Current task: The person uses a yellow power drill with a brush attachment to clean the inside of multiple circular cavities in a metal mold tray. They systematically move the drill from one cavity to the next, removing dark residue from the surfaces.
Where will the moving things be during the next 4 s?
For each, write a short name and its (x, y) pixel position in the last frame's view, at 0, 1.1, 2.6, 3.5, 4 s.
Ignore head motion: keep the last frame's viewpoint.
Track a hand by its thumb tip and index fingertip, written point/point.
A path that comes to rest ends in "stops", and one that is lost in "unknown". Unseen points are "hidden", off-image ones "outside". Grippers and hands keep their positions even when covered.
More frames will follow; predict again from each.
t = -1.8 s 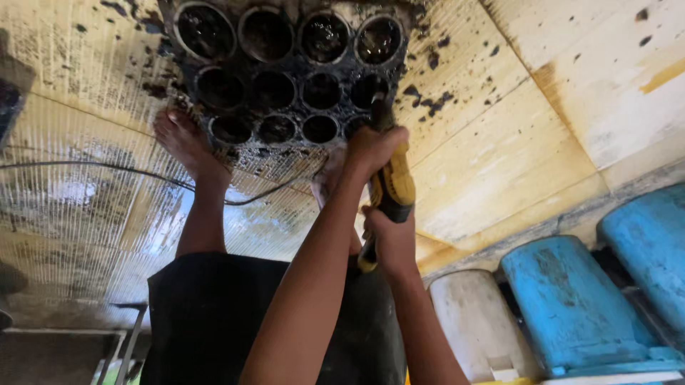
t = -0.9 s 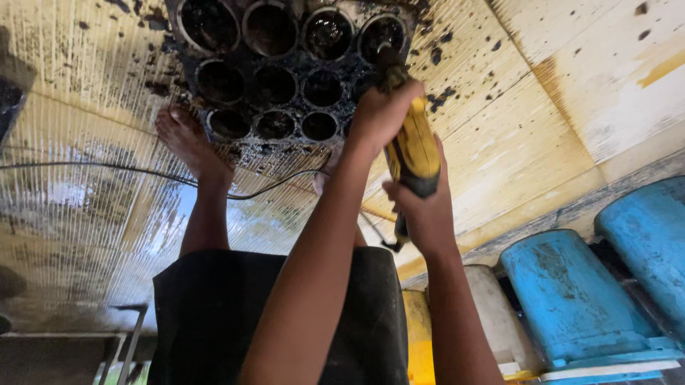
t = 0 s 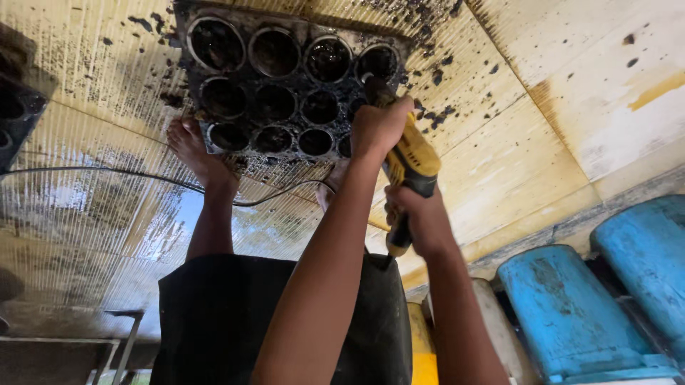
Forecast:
yellow power drill: (410, 156) (419, 156) (374, 172) (382, 137) (383, 135)
left hand: (415, 100)/(399, 121) (428, 102)/(411, 121) (369, 117)/(369, 137) (377, 85)/(369, 111) (374, 81)/(367, 103)
right hand: (392, 188)/(398, 174) (393, 189)/(396, 181) (359, 209)/(398, 160) (356, 172)/(380, 151) (363, 172)/(391, 122)

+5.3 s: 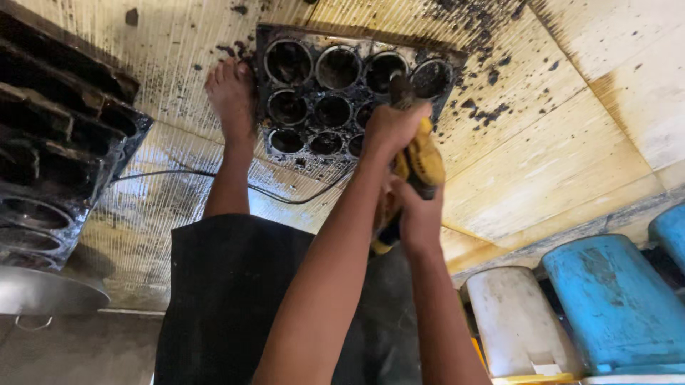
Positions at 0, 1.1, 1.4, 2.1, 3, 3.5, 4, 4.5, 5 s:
yellow power drill: (418, 158) (401, 165) (399, 161) (405, 160) (358, 150) (361, 149) (367, 144) (353, 147) (354, 137)
left hand: (425, 107)/(408, 128) (409, 111)/(397, 126) (413, 116)/(394, 131) (417, 111)/(395, 129) (360, 96)/(364, 108) (364, 92)/(355, 112) (371, 86)/(367, 104) (362, 95)/(352, 112) (361, 90)/(356, 108)
right hand: (395, 178)/(404, 159) (377, 185)/(408, 148) (374, 181)/(403, 154) (389, 176)/(388, 167) (328, 180)/(370, 129) (336, 174)/(364, 144) (339, 169)/(366, 130) (320, 170)/(357, 136) (325, 167)/(365, 126)

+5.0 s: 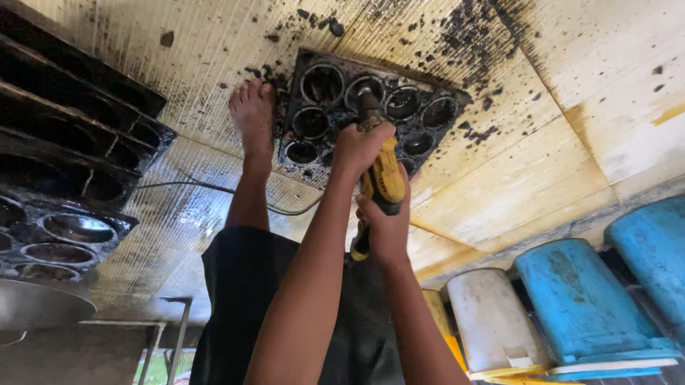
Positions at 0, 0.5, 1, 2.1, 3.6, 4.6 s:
yellow power drill: (384, 174) (395, 179) (407, 173) (390, 186) (360, 166) (415, 199)
black twelve-cavity metal mold tray: (51, 240) (51, 240) (51, 240) (51, 240) (51, 240) (40, 170)
left hand: (392, 134)/(382, 146) (405, 135)/(393, 148) (407, 127)/(390, 146) (393, 138)/(388, 149) (362, 114)/(352, 132) (16, 186)/(19, 192)
right hand: (364, 203)/(396, 167) (367, 201)/(401, 170) (390, 197)/(392, 186) (361, 213)/(394, 171) (334, 191)/(358, 151) (415, 238)/(406, 216)

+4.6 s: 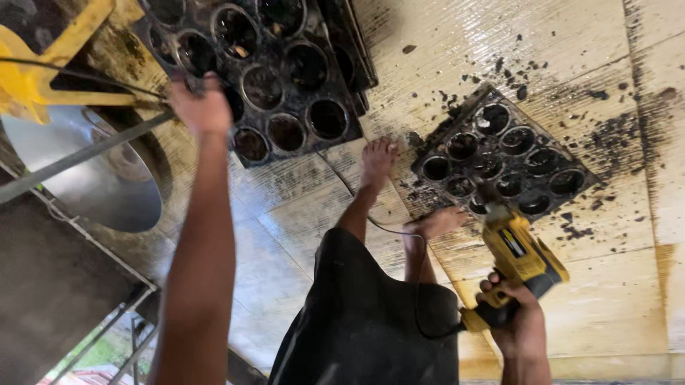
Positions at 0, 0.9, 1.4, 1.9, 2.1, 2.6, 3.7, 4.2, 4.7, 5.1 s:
yellow power drill: (518, 255) (543, 368) (530, 344) (477, 305) (476, 304) (468, 297) (457, 278) (458, 280) (442, 253) (442, 257)
black twelve-cavity metal mold tray: (252, 73) (459, 180) (488, 186) stops
left hand: (215, 76)/(207, 82) (395, 210)/(396, 208) (449, 221)/(435, 226) (503, 285)/(482, 278) (503, 281)/(481, 275) (497, 278)/(478, 275) (486, 254)/(480, 255) (483, 257)/(477, 259) (462, 233)/(452, 236) (459, 231)/(449, 234)
right hand: (504, 289)/(497, 267) outside/(521, 371) (511, 379)/(506, 357) (458, 317)/(468, 310) (459, 316)/(465, 306) (450, 311)/(462, 302) (436, 291)/(461, 276) (441, 290)/(455, 277) (417, 276)/(453, 257) (417, 271)/(445, 256)

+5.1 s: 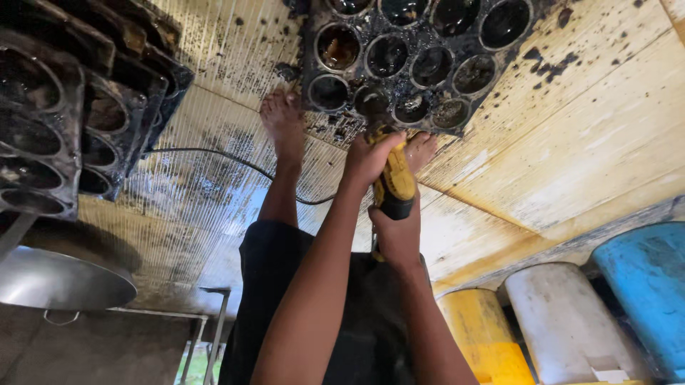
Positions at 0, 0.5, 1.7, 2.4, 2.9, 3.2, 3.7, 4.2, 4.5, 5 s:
yellow power drill: (394, 176) (356, 163) (350, 172) (347, 173) (349, 128) (360, 129) (353, 137) (411, 158) (417, 149) (409, 138)
left hand: (399, 135)/(395, 142) (357, 126)/(362, 134) (351, 125)/(354, 137) (345, 126)/(349, 140) (349, 80)/(356, 92) (362, 85)/(362, 101) (356, 89)/(359, 104) (419, 113)/(407, 121) (427, 96)/(409, 107) (413, 94)/(397, 108)
right hand: (368, 210)/(397, 173) (340, 212)/(370, 160) (325, 211)/(363, 164) (328, 216)/(353, 155) (328, 174)/(362, 112) (332, 172)/(361, 125) (322, 178)/(354, 130) (382, 187)/(409, 162) (384, 173)/(409, 148) (378, 167)/(393, 140)

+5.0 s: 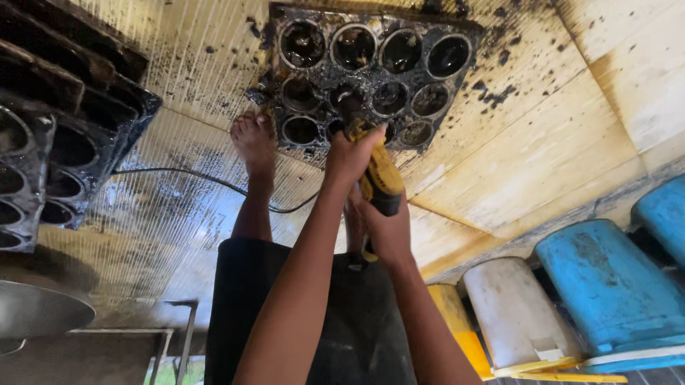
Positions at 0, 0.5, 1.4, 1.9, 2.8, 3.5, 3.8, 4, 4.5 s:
yellow power drill: (379, 174) (379, 176) (410, 187) (450, 185) (459, 172) (475, 144) (475, 146) (468, 151) (476, 163)
left hand: (380, 135)/(367, 144) (383, 141)/(379, 150) (421, 141)/(410, 147) (460, 140)/(444, 145) (462, 140)/(441, 147) (479, 99)/(457, 116) (483, 102)/(460, 116) (479, 107)/(457, 121) (491, 120)/(462, 133)
right hand: (353, 203)/(365, 177) (360, 216)/(377, 185) (392, 206)/(408, 181) (437, 205)/(445, 191) (443, 202)/(448, 193) (456, 175)/(460, 167) (455, 173)/(457, 167) (452, 173)/(452, 168) (451, 187)/(459, 174)

